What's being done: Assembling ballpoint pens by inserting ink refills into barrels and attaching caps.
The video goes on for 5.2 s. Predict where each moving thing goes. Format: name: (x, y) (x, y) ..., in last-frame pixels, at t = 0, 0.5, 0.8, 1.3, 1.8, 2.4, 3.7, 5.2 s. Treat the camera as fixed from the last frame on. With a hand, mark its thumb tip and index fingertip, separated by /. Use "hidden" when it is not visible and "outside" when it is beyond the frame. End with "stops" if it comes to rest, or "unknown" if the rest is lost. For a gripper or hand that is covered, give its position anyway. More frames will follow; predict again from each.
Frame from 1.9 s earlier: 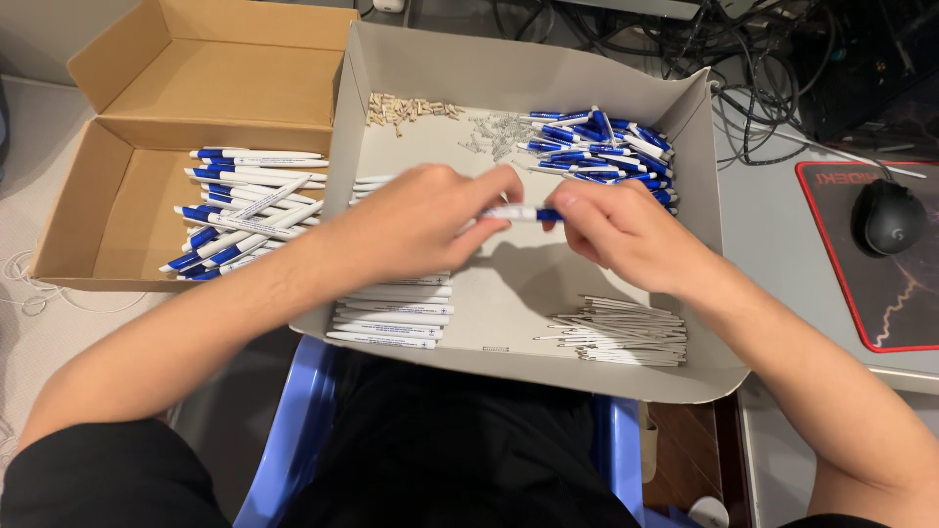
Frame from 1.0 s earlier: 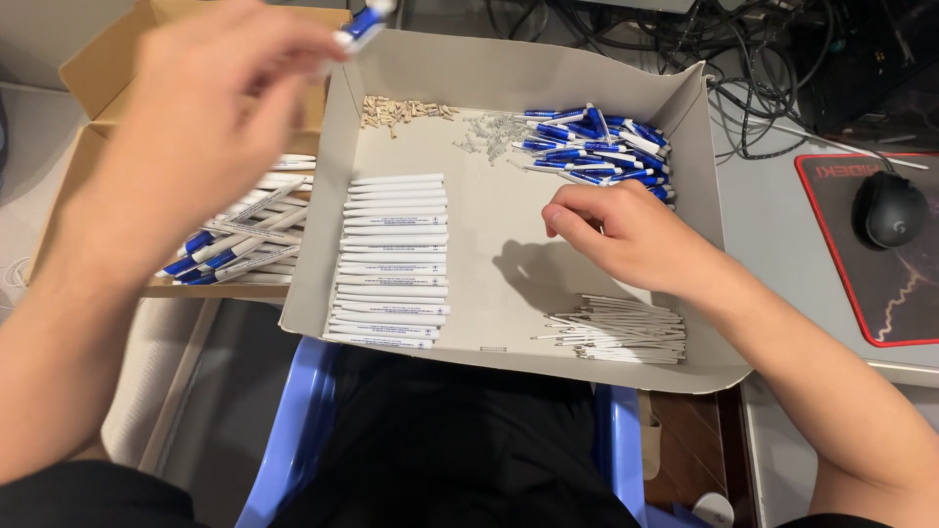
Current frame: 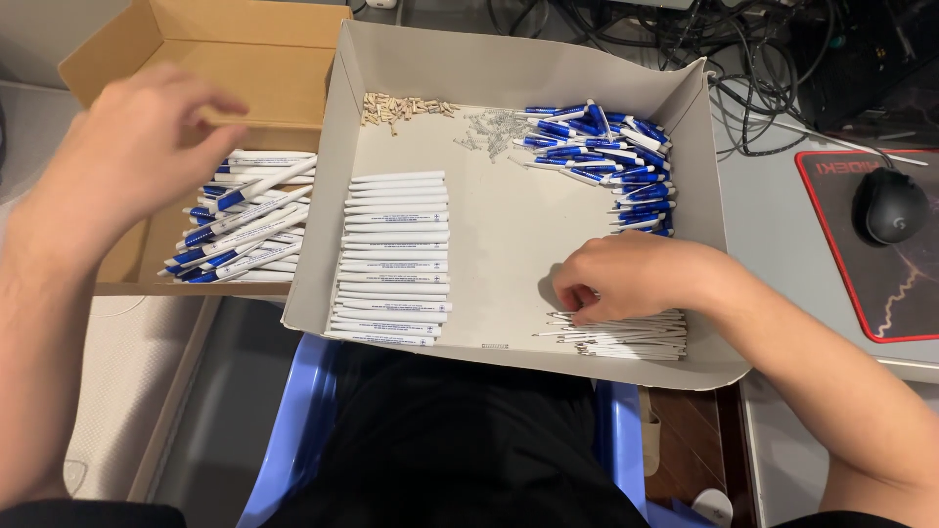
thin white ink refill: hidden (587, 285) (583, 267) (578, 253) (580, 216) (559, 234) (564, 237) (574, 223)
small metal spring: hidden hidden hidden hidden (501, 203) (506, 234) (517, 238) (528, 218)
left hand: (229, 129)/(238, 122) (429, 101)/(438, 110) (441, 127)/(456, 138) (435, 123)/(460, 122) (486, 204)/(493, 204) (497, 236)/(496, 237) (491, 173)/(489, 167) (398, 122)/(400, 137)
right hand: (581, 321)/(586, 316) (575, 294)/(582, 300) (563, 275)/(569, 279) (561, 262)/(559, 266) (555, 213)/(537, 209) (539, 237)/(529, 239) (542, 241)/(535, 241) (553, 228)/(557, 233)

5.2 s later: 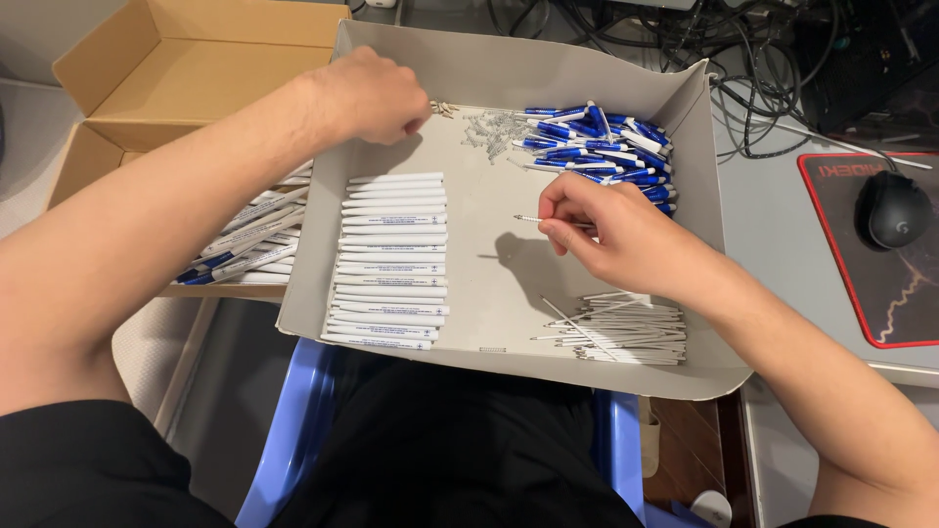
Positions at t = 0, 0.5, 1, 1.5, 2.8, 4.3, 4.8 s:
thin white ink refill: (572, 223) (571, 221) (593, 190) (571, 207) hidden hidden hidden
white printed pen barrel: (396, 177) (393, 177) (439, 144) (461, 219) (412, 142) hidden hidden
small metal spring: (525, 219) (525, 216) (546, 181) (529, 210) hidden hidden hidden
left hand: (395, 120)/(397, 135) (404, 166)/(405, 176) (450, 147)/(460, 142) (466, 220)/(475, 218) (432, 150)/(466, 97) (404, 116)/(398, 118) (389, 116)/(390, 116)
right hand: (550, 228)/(554, 233) (546, 226)/(544, 229) (576, 192)/(571, 195) (569, 214)/(546, 207) (581, 202)/(581, 217) (581, 223)/(575, 219) (580, 226)/(573, 222)

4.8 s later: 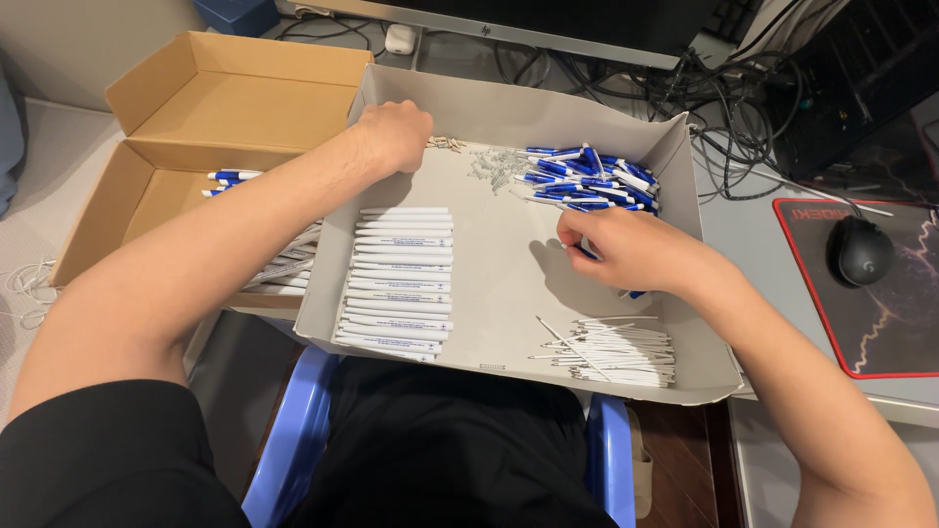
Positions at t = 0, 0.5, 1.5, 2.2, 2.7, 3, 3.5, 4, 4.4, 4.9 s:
blue pen cap with white clip: (584, 246) (595, 231) (549, 243) (551, 243) (553, 232) (555, 222) (562, 222) (545, 245) stops
small beige click plunger: hidden (461, 143) (532, 236) (534, 236) (537, 227) (540, 216) (534, 218) hidden hidden hidden
left hand: (404, 149)/(405, 149) (442, 132)/(455, 131) (523, 235)/(529, 236) (530, 239)/(534, 228) (524, 226)/(533, 230) (515, 200)/(545, 178) (487, 250)/(521, 178) (501, 252)/(503, 238) (509, 255)/(509, 241) (515, 260)/(513, 245)
right hand: (578, 254)/(572, 250) (577, 237)/(578, 237) (538, 258)/(535, 241) (536, 259)/(533, 243) (543, 241)/(528, 224) (549, 233)/(534, 216) (555, 225)/(530, 202) (542, 253)/(530, 233) stops

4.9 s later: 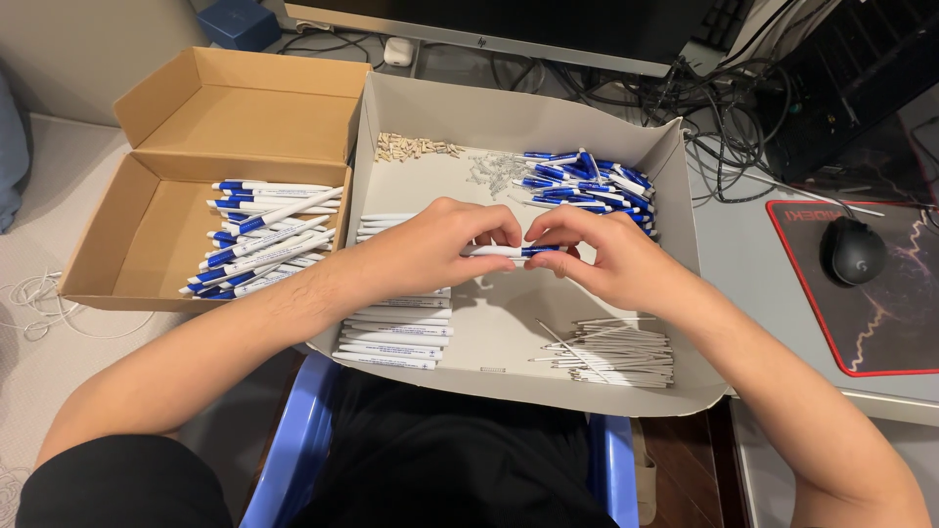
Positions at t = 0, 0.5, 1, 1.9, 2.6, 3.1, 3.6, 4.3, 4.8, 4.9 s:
left hand: (514, 264)/(511, 249) (519, 259)/(531, 263) (507, 258)/(521, 258) (511, 253)/(509, 263) (503, 254)/(518, 244) (512, 257)/(521, 244) (510, 238)/(518, 242) (506, 259)/(514, 241) (505, 248)/(502, 253) (507, 249)/(504, 253)
right hand: (536, 259)/(529, 241) (538, 252)/(535, 252) (544, 262)/(544, 254) (540, 259)/(522, 249) (549, 241)/(541, 270) (542, 241)/(538, 264) (549, 254)/(534, 228) (547, 235)/(544, 270) (547, 253)/(535, 244) (546, 250)/(533, 252)

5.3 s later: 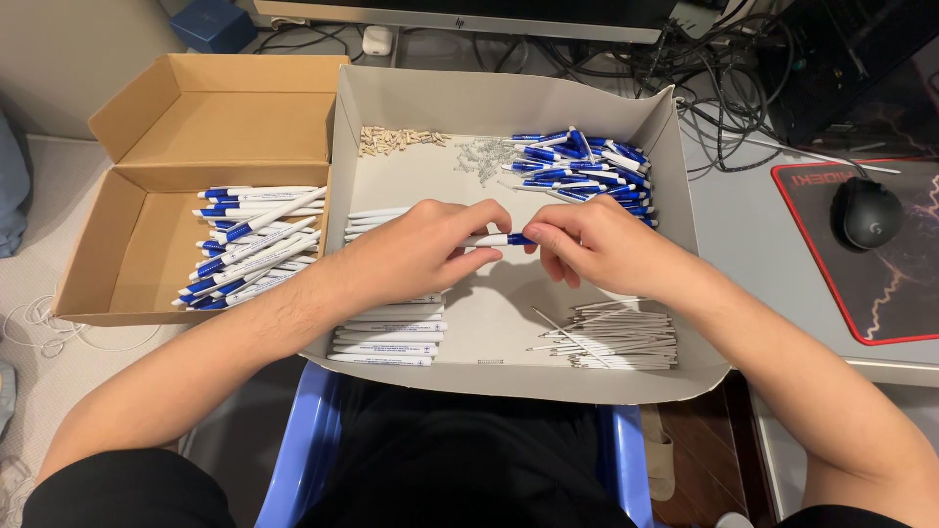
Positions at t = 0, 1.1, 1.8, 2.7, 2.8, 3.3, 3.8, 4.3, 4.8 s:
right hand: (533, 228)/(533, 262) (532, 227)/(527, 252) (532, 236)/(527, 253) (529, 232)/(531, 260) (528, 231)/(537, 265) (532, 230)/(530, 254) (526, 240)/(523, 246) (532, 227)/(550, 274) (529, 236)/(526, 256)

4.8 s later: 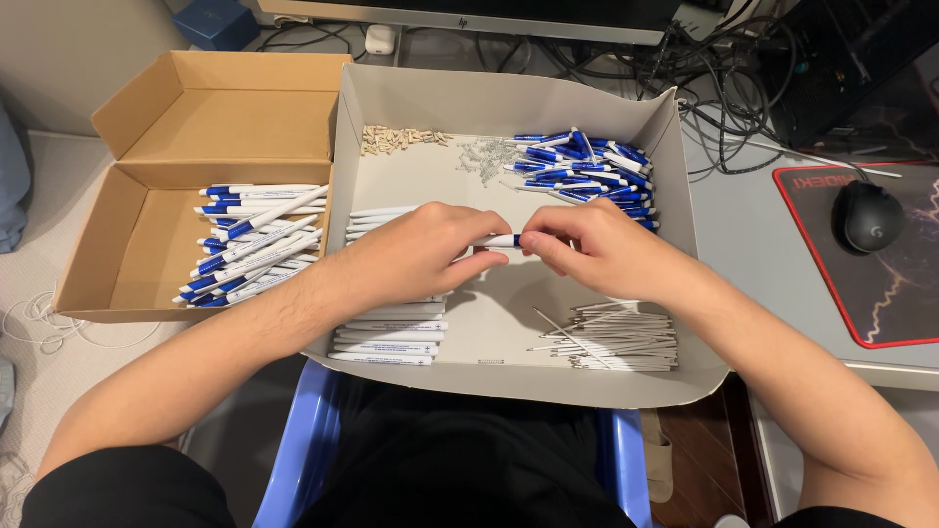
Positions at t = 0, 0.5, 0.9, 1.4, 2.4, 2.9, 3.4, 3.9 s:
white printed pen barrel: (472, 242) (472, 239) (469, 232) (322, 119) hidden hidden hidden hidden
blue pen cap with white clip: (531, 241) (531, 237) (524, 227) (312, 32) hidden hidden hidden hidden
thin white ink refill: (572, 337) (572, 337) (572, 337) (572, 337) (564, 335) (564, 328) (565, 302) (543, 270)
left hand: (499, 256)/(497, 250) (501, 241)/(504, 249) (498, 237)/(522, 232) (336, 83)/(316, 72) (279, 292)/(283, 204) (272, 217)/(281, 187) (419, 154)/(416, 151) (496, 184)/(503, 180)
right hand: (531, 237)/(528, 256) (525, 243)/(515, 243) (542, 217)/(534, 243) (541, 226)/(538, 249) (570, 345)/(579, 326) (574, 337)/(583, 326) (571, 312)/(579, 318) (560, 283)/(563, 285)

